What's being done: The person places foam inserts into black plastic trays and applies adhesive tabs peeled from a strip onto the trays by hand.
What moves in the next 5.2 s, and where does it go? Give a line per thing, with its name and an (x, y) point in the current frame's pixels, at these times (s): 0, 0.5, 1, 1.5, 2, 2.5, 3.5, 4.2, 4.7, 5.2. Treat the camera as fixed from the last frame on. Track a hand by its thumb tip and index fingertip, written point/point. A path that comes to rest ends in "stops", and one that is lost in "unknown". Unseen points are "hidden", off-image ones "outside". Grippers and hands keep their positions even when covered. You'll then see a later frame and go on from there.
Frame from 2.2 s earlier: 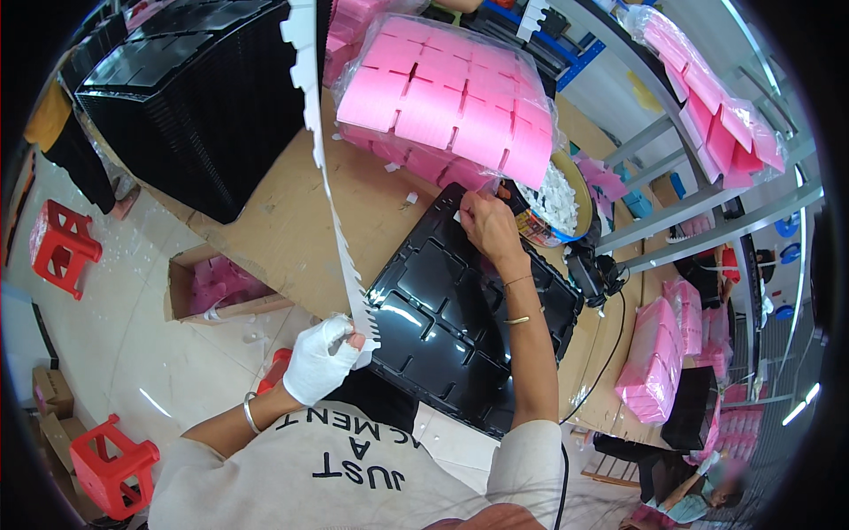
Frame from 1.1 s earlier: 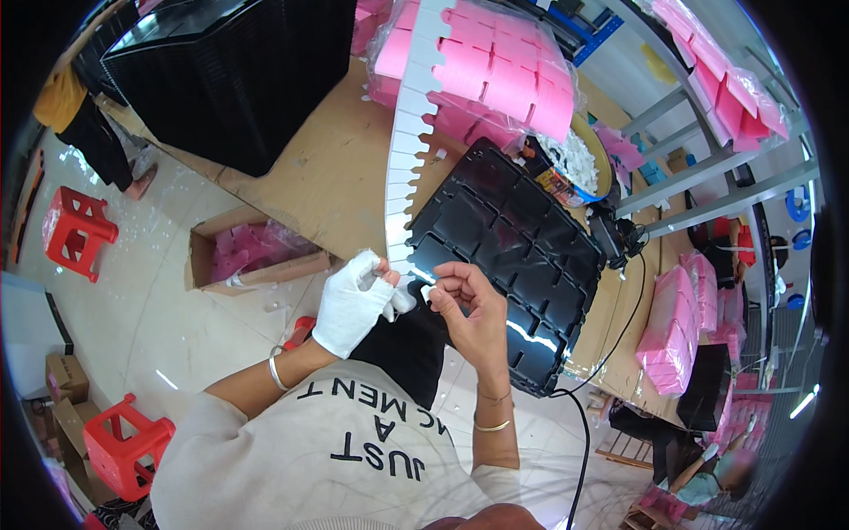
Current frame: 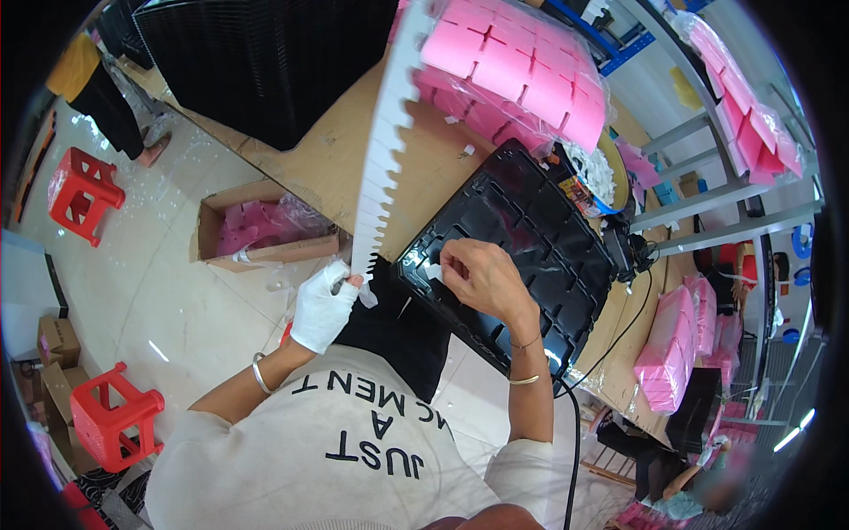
long white strip of adhesive tabs: (377, 172) (410, 170) (405, 167) (444, 214) (436, 206) (428, 206) (453, 211) (492, 239) (337, 93) (222, 79)
small white adhesive tab: (434, 272) (430, 271) (436, 290) hidden hidden hidden hidden hidden hidden hidden
small white adhesive tab: hidden hidden hidden (451, 310) (548, 361) (541, 368) (529, 378) hidden hidden hidden
small white adhesive tab: hidden hidden hidden hidden hidden hidden hidden (469, 333) (591, 284) (593, 267)
left hand: (359, 276)/(353, 279) (402, 274)/(393, 273) (407, 271)/(399, 268) (445, 306)/(443, 289) (427, 306)/(430, 300) (420, 306)/(419, 295) (434, 303)/(437, 291) (466, 321)/(466, 313) (358, 205)/(360, 196) (251, 159)/(250, 159)
right hand: (450, 267)/(453, 265) (443, 267)/(448, 265) (446, 286)/(450, 285) (458, 308)/(458, 299) (562, 359)/(563, 357) (551, 364)/(552, 365) (539, 381)/(542, 381) (476, 331)/(477, 327) (600, 293)/(602, 289) (603, 265)/(603, 264)

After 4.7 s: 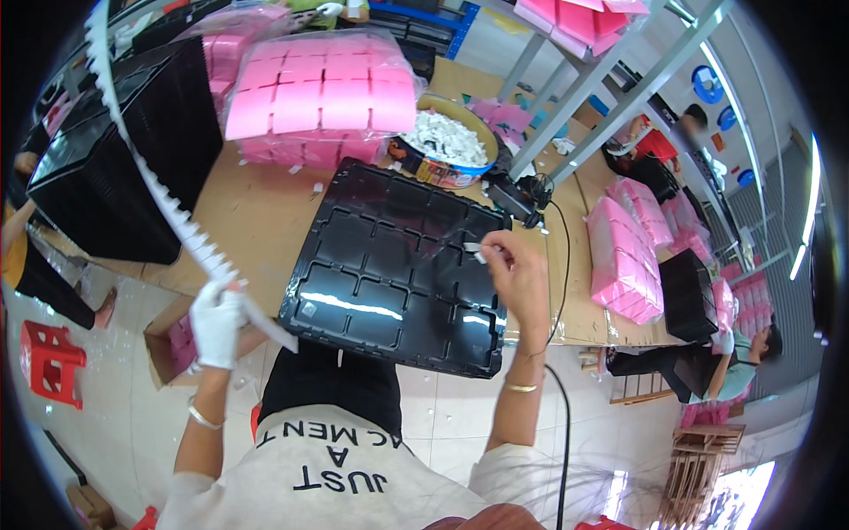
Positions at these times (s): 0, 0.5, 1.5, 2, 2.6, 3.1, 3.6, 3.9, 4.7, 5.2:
long white strip of adhesive tabs: (166, 205) (103, 225) (146, 150) stops
pink slotted foam sheet: hidden hidden (319, 92) (320, 88) (333, 99) (410, 220) (418, 250) (414, 256) (415, 260) (408, 263)
small white adhesive tab: (474, 248) (489, 229) hidden hidden hidden hidden hidden hidden hidden hidden
left hand: (234, 283)/(235, 274) (152, 280)/(153, 280) (233, 147)/(225, 123) (236, 126)/(233, 122) (240, 93)/(240, 84) (315, 252)/(330, 255) (317, 283)/(332, 290) (307, 291)/(321, 295) (301, 291)/(313, 285) (382, 233)/(372, 194)
right hand: (488, 251)/(488, 246) (498, 222)/(497, 221) (483, 140)/(484, 135) (407, 126)/(411, 101) (450, 90)/(450, 91) (495, 287)/(499, 282) (488, 328)/(491, 322) (486, 333)/(489, 327) (489, 339)/(492, 328) (450, 244)/(474, 224)

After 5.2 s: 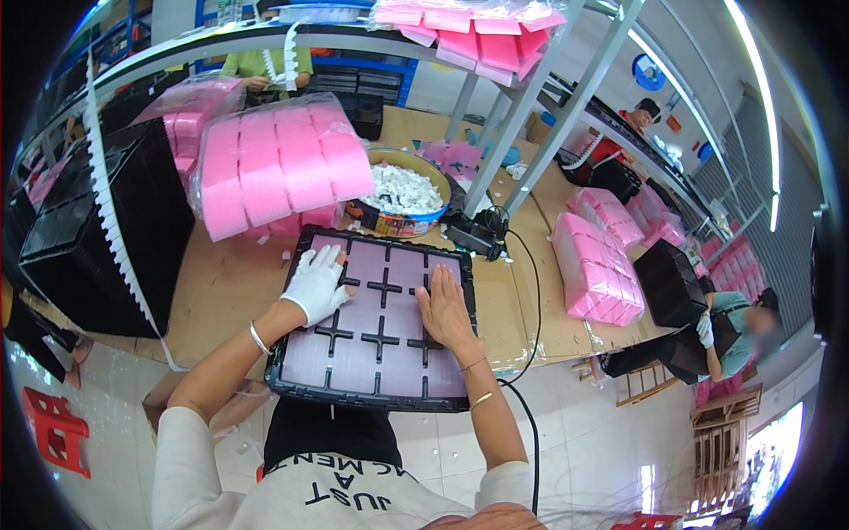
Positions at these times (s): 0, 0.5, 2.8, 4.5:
black plastic tray: (381, 314) (383, 316) (395, 323) (75, 185)
pink slotted foam sheet: (381, 314) (383, 317) (396, 321) hidden
left hand: (353, 290)/(338, 254) (332, 257)/(303, 229) (307, 396)/(316, 360) (62, 225)/(67, 210)
right hand: (418, 290)/(439, 267) (457, 259)/(486, 245) (444, 399)/(459, 389) (283, 341)/(274, 328)

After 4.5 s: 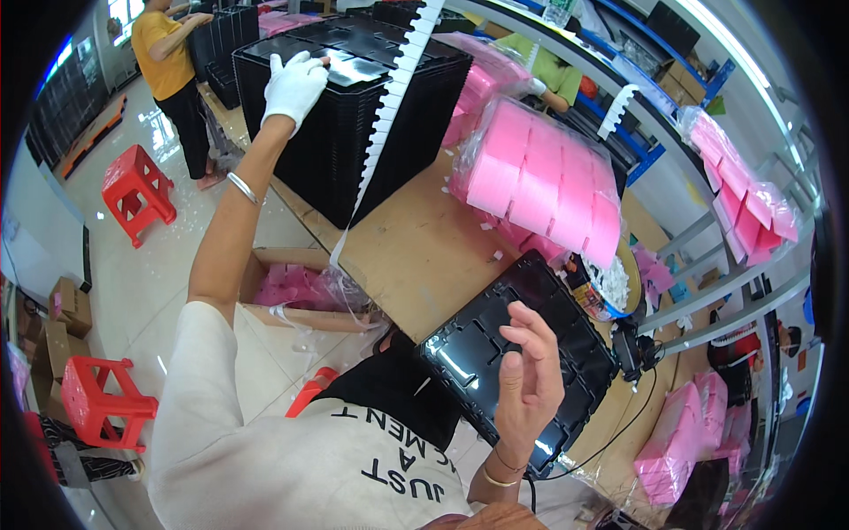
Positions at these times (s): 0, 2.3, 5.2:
long white strip of adhesive tabs: (379, 132) (379, 132) (448, 276)
right hand: (509, 349)/(506, 331) (326, 238)/(349, 217) (438, 326)/(435, 320)

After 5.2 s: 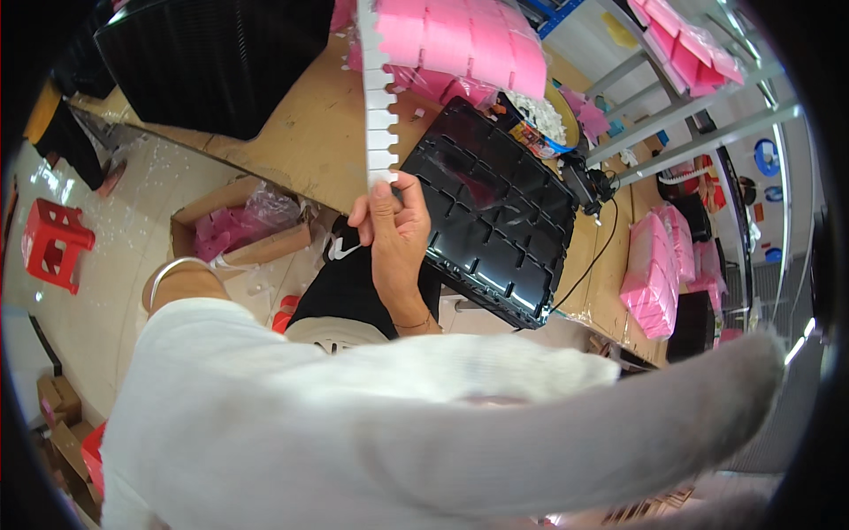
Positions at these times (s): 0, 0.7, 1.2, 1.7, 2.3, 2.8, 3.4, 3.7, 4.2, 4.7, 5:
long white strip of adhesive tabs: (377, 113) (402, 104) (379, 92) (362, 85) (243, 149) (306, 137) (284, 122) (278, 128) (321, 112) (346, 122) (328, 131)
small white adhesive tab: hidden hidden (403, 180) (397, 176) (458, 128) (458, 130) (463, 130) (460, 130) (456, 128) (449, 142) (430, 211)
right hand: (381, 183)/(375, 179) (399, 174)/(396, 169) (407, 181)/(404, 190) (415, 175)/(418, 172) (464, 125)/(468, 123) (466, 126)/(468, 126) (472, 126)/(474, 123) (468, 124)/(470, 121) (461, 127)/(463, 125) (458, 139)/(459, 137) (434, 202)/(430, 202)

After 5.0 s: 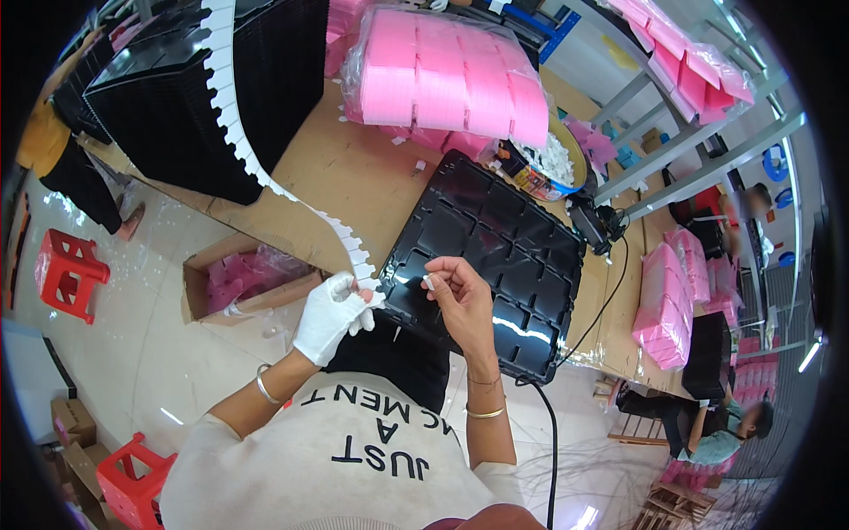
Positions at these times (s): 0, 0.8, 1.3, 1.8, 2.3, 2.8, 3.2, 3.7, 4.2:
long white strip of adhesive tabs: (318, 215) (349, 220) (359, 221) (358, 220) (315, 216) (312, 249) (325, 216) (360, 218) (347, 223)
small white adhesive tab: hidden hidden (462, 181) (462, 182) (418, 288) hidden hidden hidden hidden
small white adhesive tab: hidden hidden hidden hidden hidden (389, 328) (413, 305) (406, 292) (407, 294)
left hand: (370, 291)/(371, 290) (379, 300)/(371, 304) (379, 302)/(369, 307) (381, 301)/(369, 304) (375, 290)/(374, 294) (379, 319)/(384, 316) (347, 300)/(350, 301) (344, 314)/(338, 313) (373, 312)/(371, 298)
right hand: (433, 273)/(428, 273) (464, 175)/(468, 173) (470, 176)/(470, 171) (468, 180)/(469, 178) (419, 284)/(415, 283) (394, 318)/(395, 315) (426, 301)/(430, 299) (416, 286)/(421, 285) (414, 288)/(420, 285)

